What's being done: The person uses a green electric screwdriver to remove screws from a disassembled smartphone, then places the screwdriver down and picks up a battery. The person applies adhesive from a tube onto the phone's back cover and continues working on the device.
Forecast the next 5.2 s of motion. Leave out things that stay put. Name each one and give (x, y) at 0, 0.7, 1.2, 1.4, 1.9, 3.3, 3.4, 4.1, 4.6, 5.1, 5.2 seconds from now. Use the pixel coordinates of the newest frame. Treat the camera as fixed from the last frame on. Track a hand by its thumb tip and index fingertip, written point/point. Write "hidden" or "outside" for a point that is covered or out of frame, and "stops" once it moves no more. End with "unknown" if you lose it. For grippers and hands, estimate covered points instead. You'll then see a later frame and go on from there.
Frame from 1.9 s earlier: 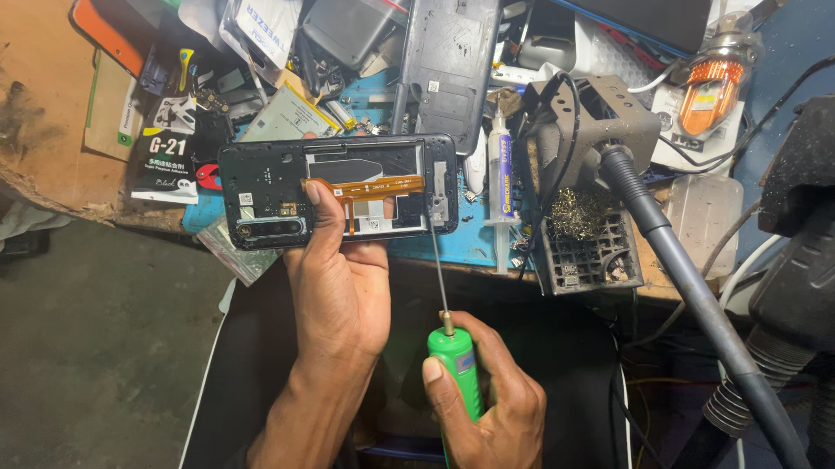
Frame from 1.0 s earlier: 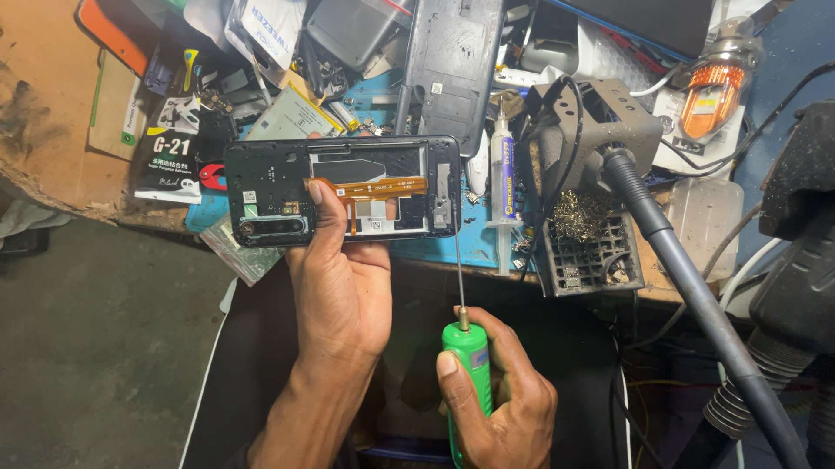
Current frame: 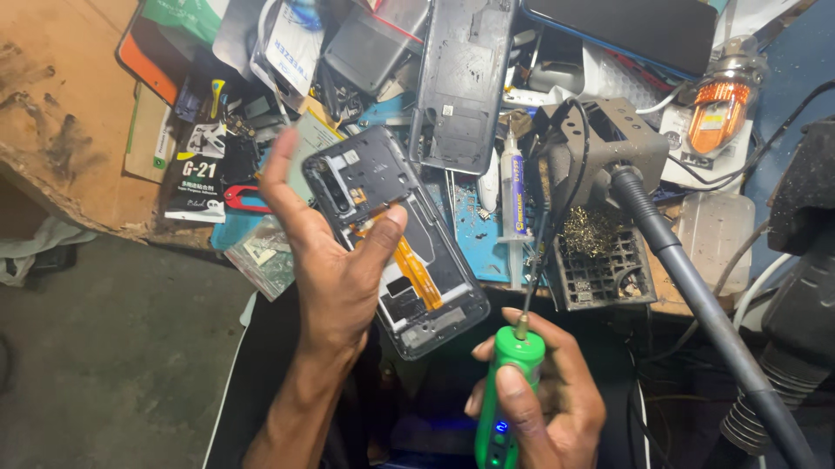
disassembled black smartphone: (395, 244) (440, 256) (440, 245) (438, 243) (441, 239) (397, 209) (400, 222) (443, 255) (471, 245) (488, 241) (493, 239)
green electric screwdriver: (515, 362) (471, 377) (470, 373) (467, 374) (464, 379) (459, 398) (469, 395) (483, 376) (498, 368) (509, 366) (512, 363)
left hand: (400, 213)/(303, 127) (451, 232)/(472, 237) (456, 220)/(469, 229) (454, 220)/(465, 230) (456, 217)/(464, 224) (347, 151)/(380, 171) (351, 179)/(387, 193) (428, 182)/(462, 220) (383, 163)/(375, 168) (437, 189)/(409, 135) (448, 203)/(419, 148)
right hand: (503, 369)/(513, 315) (471, 386)/(458, 335) (454, 382)/(458, 334) (449, 384)/(455, 329) (443, 387)/(459, 331) (441, 413)/(457, 361) (448, 404)/(468, 351) (475, 396)/(464, 334) (486, 382)/(484, 325) (492, 378)/(496, 321) (495, 379)/(500, 320)

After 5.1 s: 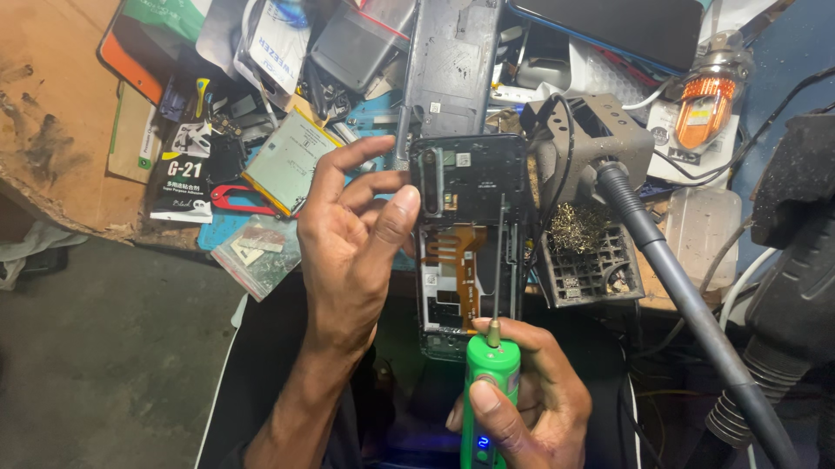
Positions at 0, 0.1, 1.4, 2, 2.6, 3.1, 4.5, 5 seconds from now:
disassembled black smartphone: (470, 245) (475, 242) (431, 263) (403, 286) (397, 294) stops
green electric screwdriver: (493, 369) (496, 366) (473, 377) (473, 365) stops
left hand: (414, 195)/(386, 142) (425, 209)/(396, 155) (434, 202)/(403, 141) (429, 237)/(421, 182) (382, 183)/(446, 185) (379, 181)/(446, 182) (380, 181)/(449, 183) (382, 182)/(453, 185)
right hand: (476, 382)/(480, 324) (478, 382)/(484, 323) (467, 399)/(457, 339) (469, 373)/(457, 324) (468, 363)/(458, 320) stops

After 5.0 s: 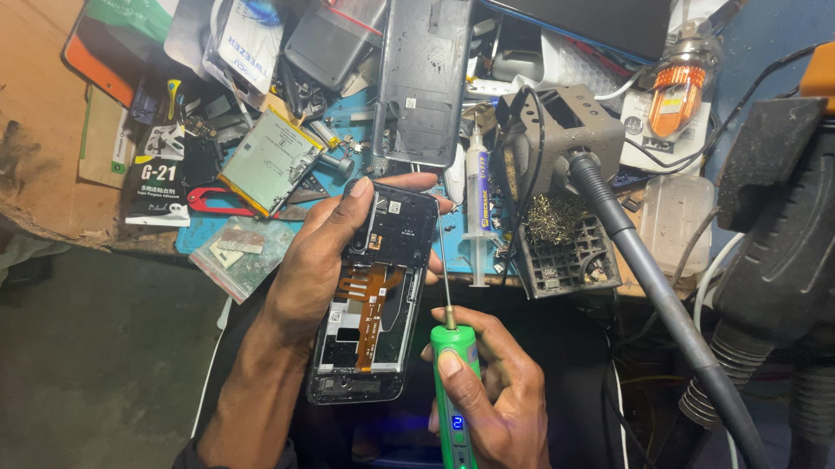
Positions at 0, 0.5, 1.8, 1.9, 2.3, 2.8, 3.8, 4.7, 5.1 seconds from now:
disassembled black smartphone: (377, 292) (380, 296) (405, 296) (403, 295) (403, 291) (408, 290) stops
green electric screwdriver: (454, 357) (456, 359) (440, 375) stops
left hand: (356, 178)/(429, 180) (362, 180)/(429, 183) (356, 180)/(427, 186) (358, 186)/(425, 184) (358, 186)/(428, 181) (360, 184)/(435, 182) (360, 186)/(442, 184) stops
right hand: (444, 359)/(440, 315) (445, 361)/(438, 316) (425, 385)/(425, 343) (416, 379)/(419, 333) (416, 385)/(416, 341) (415, 390)/(418, 340) (435, 392)/(420, 340) (427, 392)/(412, 345) (428, 388)/(412, 342)

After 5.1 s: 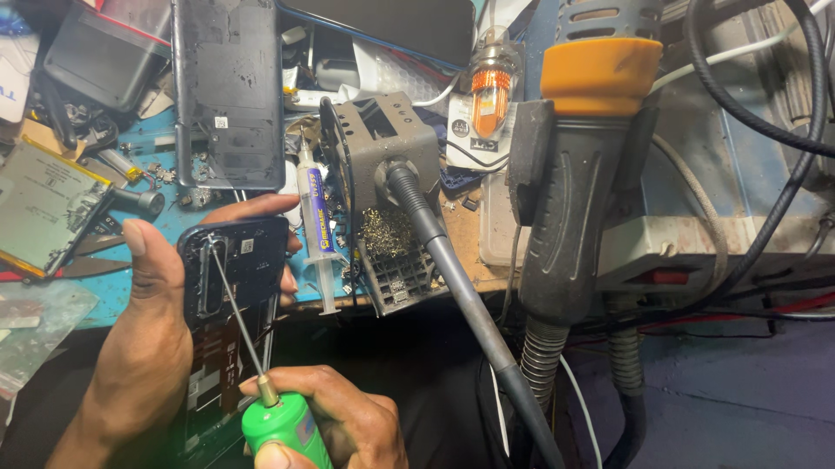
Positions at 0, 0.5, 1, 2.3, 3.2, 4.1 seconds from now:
disassembled black smartphone: (231, 336) (231, 336) (232, 338) (236, 334) (129, 313) (234, 321)
green electric screwdriver: (279, 425) (279, 425) (280, 427) (283, 420) (290, 415) (302, 404)
left hand: (124, 226)/(277, 210) (128, 229)/(285, 210) (127, 229)/(280, 211) (135, 231)/(277, 215) outside/(119, 141) (127, 210)/(264, 197)
right hand: (261, 446)/(259, 388) (258, 448)/(263, 380) (258, 450)/(263, 387) (254, 445)/(264, 370) (275, 433)/(269, 369) (294, 414)/(277, 362)

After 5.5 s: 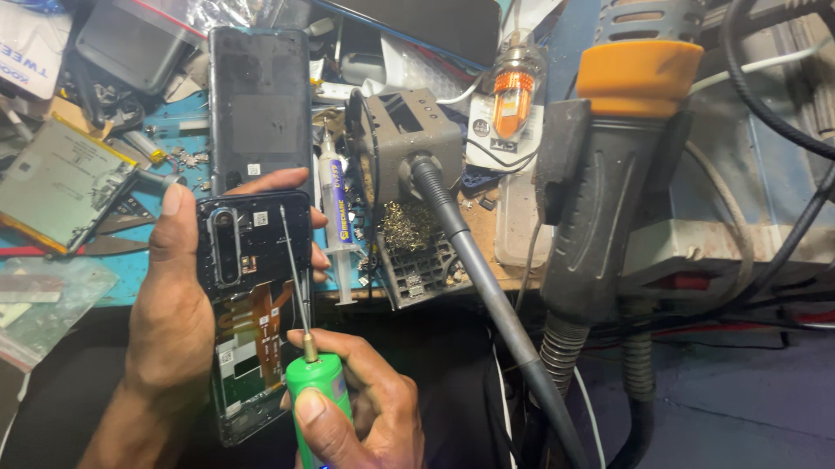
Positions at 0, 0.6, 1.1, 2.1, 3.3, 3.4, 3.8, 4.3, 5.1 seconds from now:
green electric screwdriver: (317, 386) (315, 385) (304, 396) (305, 397) (304, 399) (304, 399) (295, 408) (296, 413) (295, 417)
left hand: (158, 188)/(297, 183) (160, 190)/(300, 178) (175, 194)/(310, 181) (165, 204)/(316, 183) (165, 204)/(317, 185) (165, 205)/(319, 183) (146, 204)/(320, 179) (134, 204)/(319, 179) (141, 198)/(317, 178)
right hand: (305, 399)/(299, 335) (305, 399)/(295, 338) (291, 420)/(285, 348) (292, 420)/(287, 345) (292, 423)/(289, 350) (291, 422)/(288, 349) (282, 442)/(278, 359) (281, 437)/(281, 363) (281, 441)/(281, 368)

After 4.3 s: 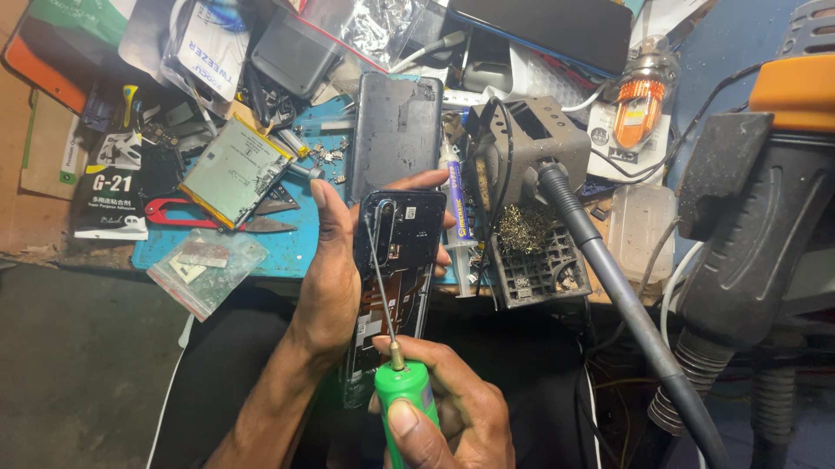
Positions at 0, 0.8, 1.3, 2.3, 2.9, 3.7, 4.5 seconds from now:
disassembled black smartphone: (394, 290) (394, 290) (393, 289) (392, 290) (381, 292) (364, 325) (366, 325)
left hand: (305, 188)/(441, 178) (309, 184)/(439, 177) (304, 189)/(440, 178) (295, 189)/(438, 180) (333, 199)/(416, 168) (376, 225)/(390, 230) (364, 225)/(376, 236)
right hand: (397, 409)/(387, 345) (395, 414)/(386, 350) (393, 412)/(384, 347) (390, 409)/(385, 343) (407, 396)/(397, 336) (410, 404)/(398, 340) (401, 411)/(410, 346)

